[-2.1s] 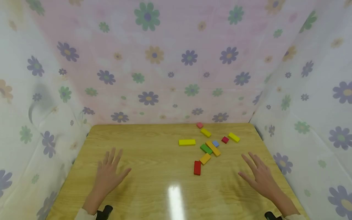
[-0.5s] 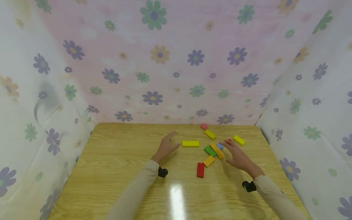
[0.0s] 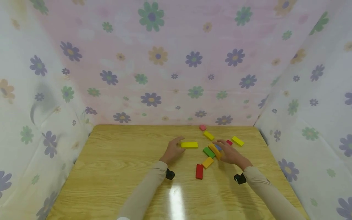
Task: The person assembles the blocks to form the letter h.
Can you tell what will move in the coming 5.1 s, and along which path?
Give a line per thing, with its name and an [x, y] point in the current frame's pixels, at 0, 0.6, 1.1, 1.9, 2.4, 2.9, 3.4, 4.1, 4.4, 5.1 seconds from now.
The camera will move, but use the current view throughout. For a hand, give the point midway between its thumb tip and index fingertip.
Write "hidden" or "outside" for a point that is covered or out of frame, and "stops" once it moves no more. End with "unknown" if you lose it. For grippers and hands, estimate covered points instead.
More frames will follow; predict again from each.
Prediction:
long yellow block: [189, 145] [189, 144] [188, 146] [173, 153] [163, 166] [154, 178] [148, 191] [149, 193] [150, 193] [149, 191]
left hand: [188, 143] [189, 146] [188, 149] [176, 159] [166, 174] [158, 185] [153, 198] [155, 194] stops

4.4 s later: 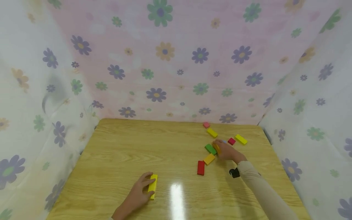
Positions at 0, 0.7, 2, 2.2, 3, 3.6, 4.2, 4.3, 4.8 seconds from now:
long orange block: [217, 149] [219, 152] [215, 149] [210, 150] [189, 151] [178, 153] [170, 154] [168, 155] [162, 158]
right hand: [221, 149] [222, 152] [216, 150] [211, 149] [190, 151] [179, 153] [170, 155] [168, 156] [163, 158]

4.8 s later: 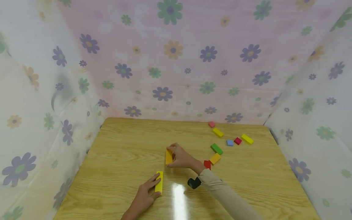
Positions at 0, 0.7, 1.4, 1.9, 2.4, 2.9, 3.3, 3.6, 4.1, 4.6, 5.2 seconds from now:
long orange block: [169, 157] [162, 162] stops
left hand: [164, 187] [164, 187] [164, 187] [164, 185] [165, 181] [165, 176] stops
right hand: [169, 157] [162, 162] [161, 162] [162, 162] [164, 161] [176, 155] [186, 151] [194, 148] [206, 144] [215, 140] [221, 134]

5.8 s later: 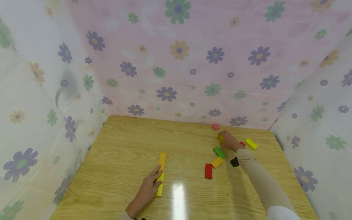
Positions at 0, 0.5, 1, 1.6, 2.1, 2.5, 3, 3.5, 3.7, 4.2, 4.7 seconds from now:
short yellow block: [221, 139] [220, 139] [214, 136] [203, 137] [194, 138] [187, 141] [178, 143] [172, 144] [170, 144] [167, 147] [165, 148]
right hand: [224, 140] [223, 139] [217, 137] [205, 138] [196, 140] [189, 142] [180, 144] [174, 145] [172, 146] [169, 148] [167, 149]

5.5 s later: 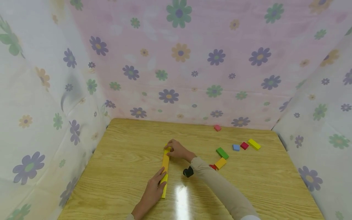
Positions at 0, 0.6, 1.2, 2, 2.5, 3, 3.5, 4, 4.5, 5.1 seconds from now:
right hand: [168, 152] [174, 149] [191, 146] [209, 147] [221, 146] [229, 145] [241, 145] [248, 145] [251, 144] [254, 145]

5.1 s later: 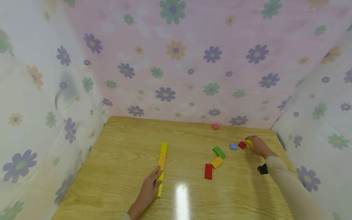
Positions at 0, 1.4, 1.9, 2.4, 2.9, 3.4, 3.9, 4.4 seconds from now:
short yellow block: [250, 143] [251, 152] [242, 148] [228, 145] [213, 141] [200, 140] [191, 138] [184, 138]
right hand: [252, 145] [255, 153] [245, 149] [230, 146] [214, 142] [202, 140] [194, 139] [187, 138]

